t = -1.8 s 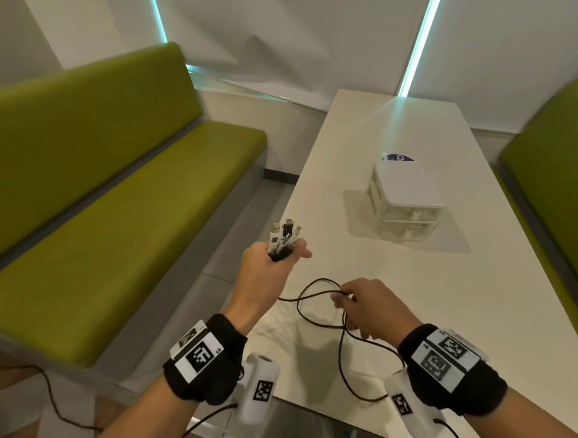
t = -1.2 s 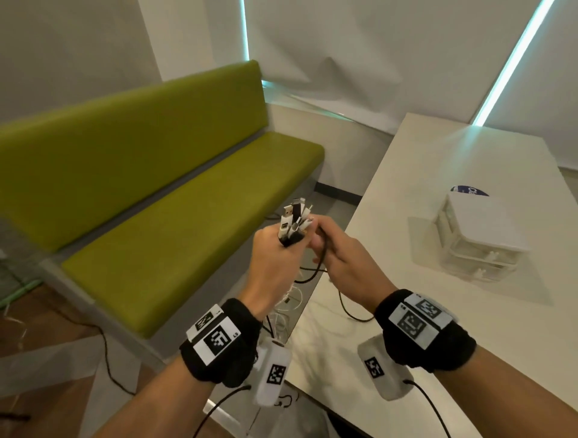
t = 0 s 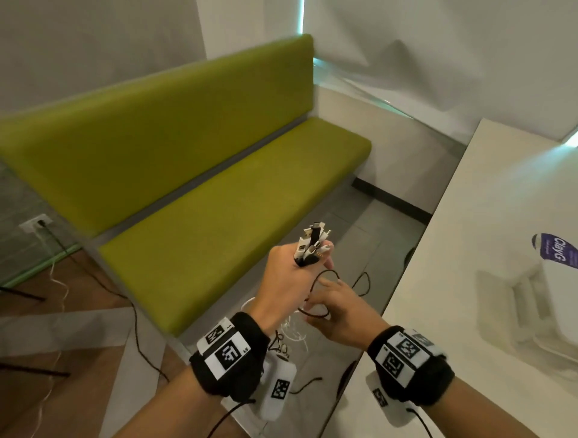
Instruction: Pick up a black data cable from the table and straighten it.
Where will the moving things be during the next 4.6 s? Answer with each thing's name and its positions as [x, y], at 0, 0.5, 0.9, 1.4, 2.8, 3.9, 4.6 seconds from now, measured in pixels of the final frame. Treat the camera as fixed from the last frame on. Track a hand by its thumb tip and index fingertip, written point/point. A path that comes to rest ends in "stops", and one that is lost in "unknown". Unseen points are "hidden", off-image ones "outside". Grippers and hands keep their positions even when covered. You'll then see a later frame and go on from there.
bundle of black and white data cables: [312, 246] [311, 227] [320, 229] [303, 220] [293, 329] [303, 255] [321, 255]
black data cable: [331, 282] [302, 316] hidden hidden hidden hidden hidden
left hand: [330, 245]/[327, 271] [334, 219]/[328, 266] [350, 224]/[339, 235] [347, 216]/[325, 208] [362, 227]/[371, 228] [328, 201]/[340, 210] [281, 199]/[312, 189]
right hand: [303, 317]/[302, 313] [312, 288]/[308, 274] [298, 283]/[292, 254] [291, 265]/[277, 272] [283, 252]/[269, 248] [267, 252]/[278, 273] [278, 253]/[283, 274]

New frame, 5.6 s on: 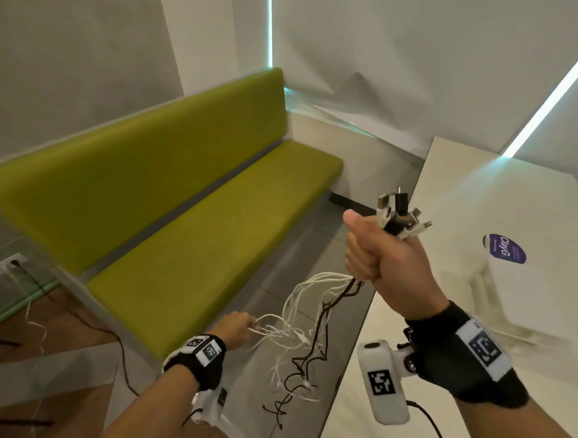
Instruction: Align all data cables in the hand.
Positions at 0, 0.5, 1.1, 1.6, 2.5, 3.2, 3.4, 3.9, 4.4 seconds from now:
bundle of black and white data cables: [339, 289] [349, 290] [354, 287] [338, 302] [332, 308] [317, 313] [342, 267] [335, 296] [331, 306]
left hand: [255, 332]/[256, 338] [177, 275]/[186, 284] [151, 260]/[163, 268] [264, 270]/[264, 304] [238, 323]/[234, 316] [326, 291]/[336, 277] [351, 317]/[354, 310] [305, 309]/[301, 316] [289, 336]/[280, 337]
right hand: [349, 214]/[384, 253] [351, 230]/[383, 264] [360, 233]/[383, 263] [329, 247]/[354, 275] [320, 261]/[346, 285] [307, 261]/[326, 289] [308, 257]/[331, 287] [353, 215]/[383, 259] [342, 229]/[378, 274]

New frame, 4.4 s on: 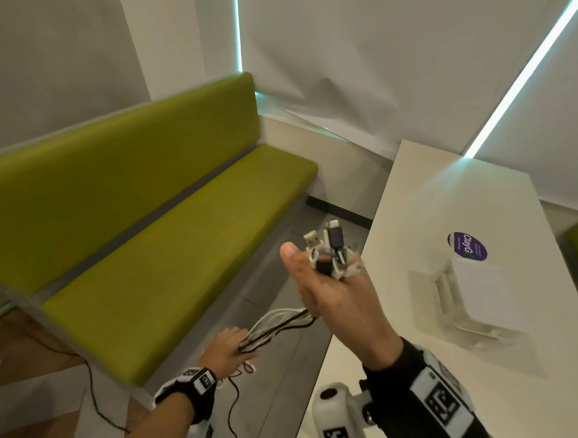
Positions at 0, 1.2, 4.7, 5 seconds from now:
bundle of black and white data cables: [294, 318] [307, 295] [258, 354] [274, 345]
left hand: [259, 349]/[250, 350] [270, 323]/[271, 321] unknown
right hand: [283, 245]/[323, 290] [282, 214]/[319, 243] [221, 315]/[258, 329] [231, 301]/[268, 323]

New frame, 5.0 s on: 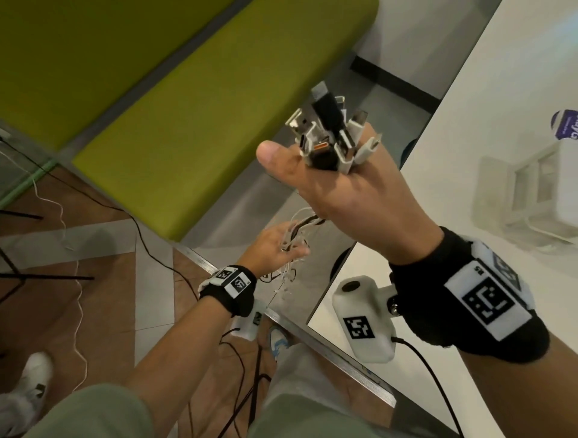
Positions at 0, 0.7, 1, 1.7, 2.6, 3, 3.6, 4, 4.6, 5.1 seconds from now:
bundle of black and white data cables: [309, 221] [336, 223] [342, 225] [528, 188] [518, 330] outside outside outside outside outside
left hand: [306, 253]/[296, 241] [238, 232]/[226, 228] [200, 261]/[190, 252] [468, 254]/[455, 265] [440, 297]/[421, 283] outside/[529, 333] outside/[539, 351] outside/[558, 383] outside/[508, 329] outside/[512, 322]
right hand: [257, 150]/[318, 187] [353, 143]/[438, 189] [368, 147]/[435, 186] [493, 163]/[530, 221] outside outside outside outside outside outside

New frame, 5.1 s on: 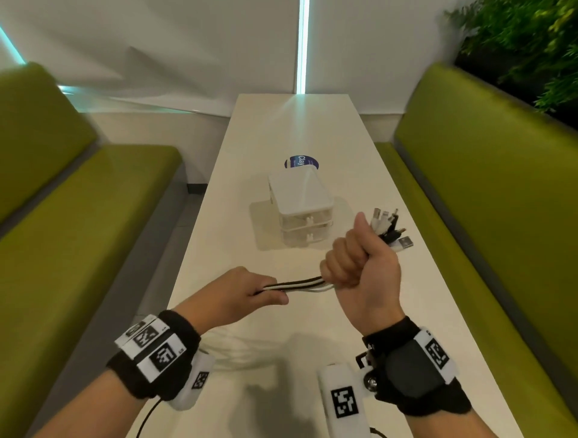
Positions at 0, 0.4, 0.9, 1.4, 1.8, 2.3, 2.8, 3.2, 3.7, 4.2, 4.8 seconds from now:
bundle of black and white data cables: [305, 284] [297, 297] [306, 306] [301, 316] [292, 302] [291, 301] [283, 300] [283, 307] [278, 301] [280, 303] [262, 290]
left hand: [289, 298]/[261, 304] [289, 322]/[286, 299] [297, 306]/[272, 319] [277, 302]/[263, 325] [276, 301]/[269, 321] [277, 294]/[262, 315] [284, 271]/[289, 264] [296, 299]/[283, 299] [287, 288]/[275, 289] [300, 320]/[293, 269] [177, 314]/[157, 328]
right hand: [356, 214]/[370, 262] [342, 228]/[360, 271] [341, 235]/[360, 272] [293, 272]/[302, 302] [272, 305]/[280, 328] [265, 322]/[275, 327] [281, 308]/[280, 321] [274, 337]/[277, 340] [265, 331]/[279, 329] [276, 319]/[295, 325] [297, 293]/[308, 293]

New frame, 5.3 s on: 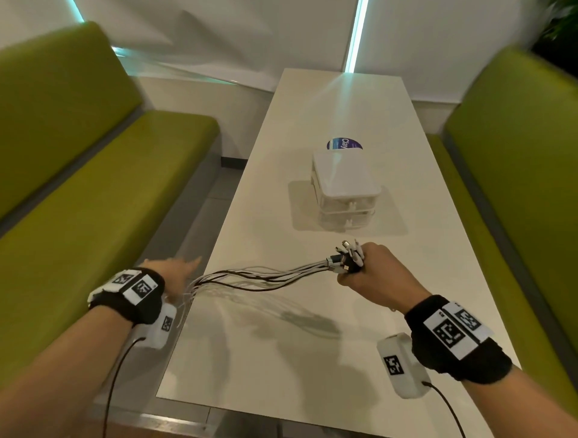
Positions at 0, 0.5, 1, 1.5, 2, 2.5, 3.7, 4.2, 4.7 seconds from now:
bundle of black and white data cables: [307, 271] [340, 254] [341, 236] [356, 237] [356, 255] [350, 280] [334, 276] [320, 275] [319, 272]
left hand: [177, 303]/[203, 256] [328, 262]/[309, 277] [299, 238]/[296, 266] [344, 252]/[337, 269] [354, 266]/[318, 287] [336, 297]/[303, 297] [315, 284]/[299, 291] [312, 283]/[310, 282] [302, 281]/[287, 286]
right hand: [341, 274]/[354, 279] [337, 277]/[345, 276] [340, 225]/[357, 251] [324, 232]/[329, 228] [356, 212]/[338, 217] [366, 208]/[365, 249] [305, 274]/[315, 283] [296, 310]/[305, 288] [304, 284]/[317, 290]

